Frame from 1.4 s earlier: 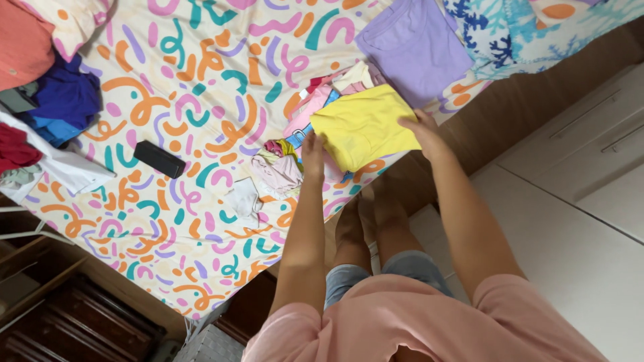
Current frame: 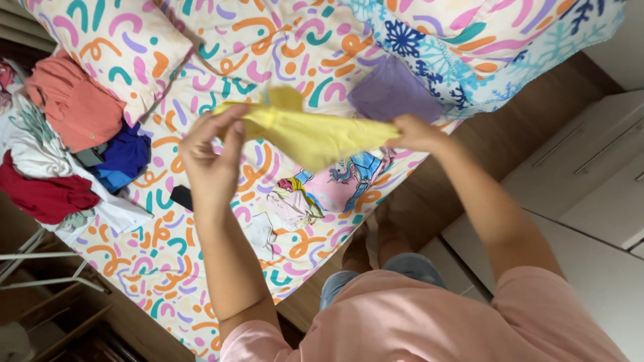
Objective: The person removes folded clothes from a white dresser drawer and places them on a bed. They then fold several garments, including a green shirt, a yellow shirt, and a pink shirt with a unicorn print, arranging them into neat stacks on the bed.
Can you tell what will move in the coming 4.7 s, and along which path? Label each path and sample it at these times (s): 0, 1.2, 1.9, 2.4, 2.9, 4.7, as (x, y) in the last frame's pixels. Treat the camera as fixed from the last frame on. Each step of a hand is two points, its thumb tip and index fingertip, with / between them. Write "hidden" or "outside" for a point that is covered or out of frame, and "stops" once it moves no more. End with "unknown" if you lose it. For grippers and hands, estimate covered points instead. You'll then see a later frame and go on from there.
yellow shirt: (317, 136) (360, 115) (354, 148) (334, 118) (242, 84) (289, 97)
left hand: (240, 124)/(243, 108) (251, 130)/(247, 127) (313, 217)/(311, 209) (261, 189)/(256, 185) (182, 150)/(180, 151) (236, 131)/(232, 131)
right hand: (385, 146)/(385, 133) (468, 80)/(469, 73) (442, 129)/(434, 127) (404, 71)/(400, 67) unknown

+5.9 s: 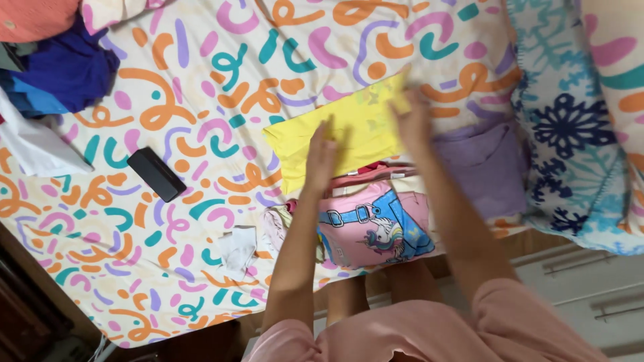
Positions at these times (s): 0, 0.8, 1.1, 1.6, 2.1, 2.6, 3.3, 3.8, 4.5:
yellow shirt: (344, 131) (309, 146) (310, 139) (410, 174) (500, 192) (476, 175) stops
pink and blue unicorn shirt: (374, 226) (374, 226) (374, 226) (374, 226) (374, 226) (374, 226) (380, 227) (379, 229) (406, 302)
left hand: (330, 143)/(322, 121) (275, 154)/(262, 145) (292, 153)/(314, 164) (389, 141)/(440, 143) (453, 165)/(499, 162) (454, 157)/(456, 145) (343, 231)/(333, 207) (330, 211)/(323, 208) (429, 316)/(444, 311)
right hand: (389, 106)/(401, 97) (346, 136)/(348, 131) (336, 143)/(335, 138) (456, 252)/(472, 235) (542, 243)/(537, 224) (504, 213)/(504, 208) (437, 256)/(447, 252) (432, 245)/(440, 248) (418, 287)/(435, 279)

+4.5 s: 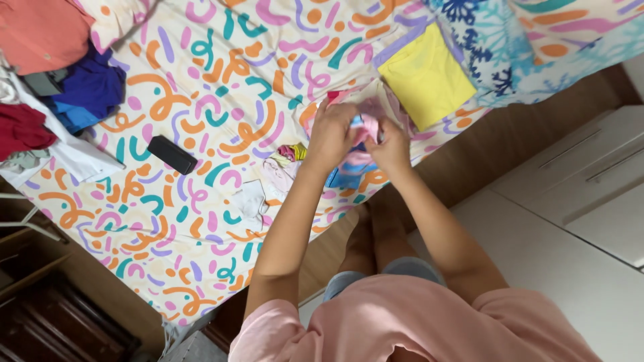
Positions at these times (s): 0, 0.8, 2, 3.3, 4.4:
pink and blue unicorn shirt: (357, 151) (364, 118) (417, 127) (187, 203) (178, 243)
left hand: (354, 126)/(357, 112) (130, 138)/(135, 117) unknown
right hand: (365, 139)/(373, 126) (613, 2)/outside (452, 92)/(405, 22) (388, 82)/(381, 54) outside/(381, 20)

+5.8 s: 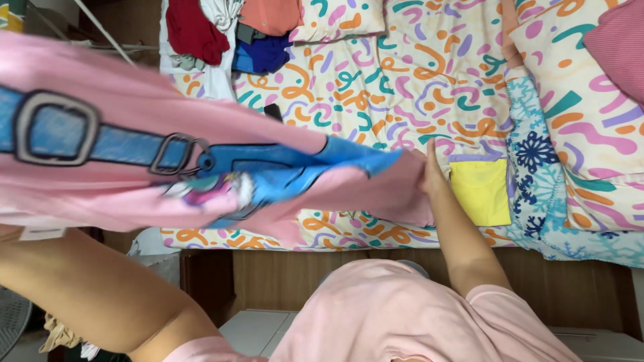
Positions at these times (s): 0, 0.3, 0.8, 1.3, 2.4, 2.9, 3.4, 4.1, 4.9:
pink and blue unicorn shirt: (231, 171) (207, 176) (246, 157) (321, 169) (396, 105) (401, 54) (396, 101) (393, 108) (390, 122)
left hand: (48, 92)/(73, 101) (34, 113)/(58, 119) (34, 127)/(53, 134) (98, 134)/(111, 131) (252, 93)/(259, 92) (273, 80)/(272, 80) (304, 140)/(302, 137) (320, 117)/(317, 107) (310, 100)/(306, 94)
right hand: (433, 139)/(406, 148) (369, 196)/(363, 204) (428, 159)/(431, 151) (517, 131)/(511, 105) (562, 54)/(565, 40) (550, 64)/(550, 54) (496, 125)/(490, 123) (454, 107)/(466, 92) unknown

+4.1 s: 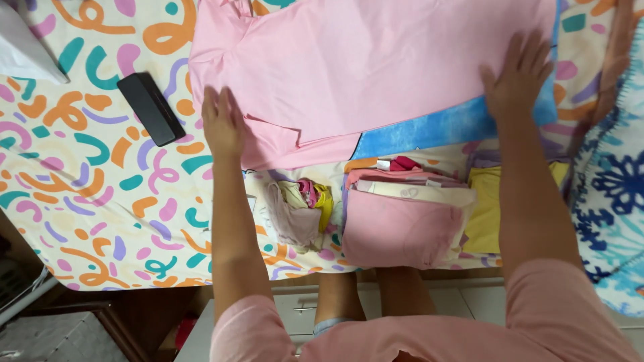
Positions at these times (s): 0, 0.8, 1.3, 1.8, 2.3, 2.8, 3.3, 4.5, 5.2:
pink and blue unicorn shirt: (372, 80) (366, 83) (377, 96) (386, 106) (386, 107) (385, 105) (374, 114) (321, 125) (270, 128)
left hand: (234, 109)/(222, 90) (211, 53)/(199, 43) (201, 110)/(198, 101) (216, 148)/(216, 146) (212, 112)/(202, 110) (270, 115)/(252, 99) (444, 114)/(443, 93) (395, 117)/(394, 102) (235, 154)/(223, 154)

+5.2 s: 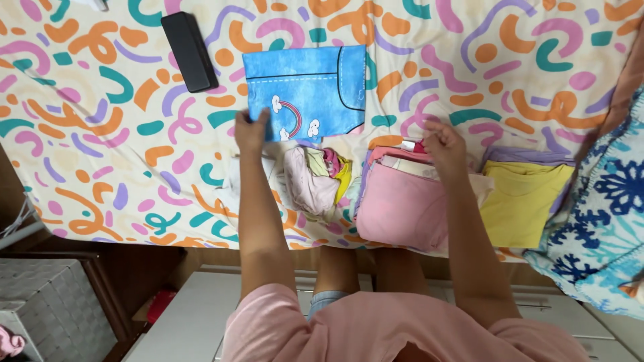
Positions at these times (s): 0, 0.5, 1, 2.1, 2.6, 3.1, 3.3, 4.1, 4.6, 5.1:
pink and blue unicorn shirt: (305, 93) (310, 104) (486, 229) (531, 207) (527, 202) (528, 207) stops
folded plain pink garment: (402, 209) (402, 209) (402, 209) (402, 209) (402, 209) (402, 209) (402, 209) (415, 214) (418, 221) (461, 193)
left hand: (267, 112)/(254, 111) (308, 125)/(294, 106) (418, 244)/(412, 190) (513, 212)/(495, 191) (486, 205)/(475, 204) (522, 176)/(528, 155) (515, 169)/(517, 161) (364, 204)/(353, 191) (386, 235)/(379, 217) (430, 224)/(420, 187)
right hand: (428, 136)/(426, 127) (358, 181)/(377, 139) (488, 262)/(492, 229) (563, 204)/(571, 189) (567, 229)/(575, 228) (544, 240)/(555, 233) (543, 251)/(554, 244) (456, 247)/(466, 241) (432, 251)/(438, 236) (482, 209)/(500, 185)

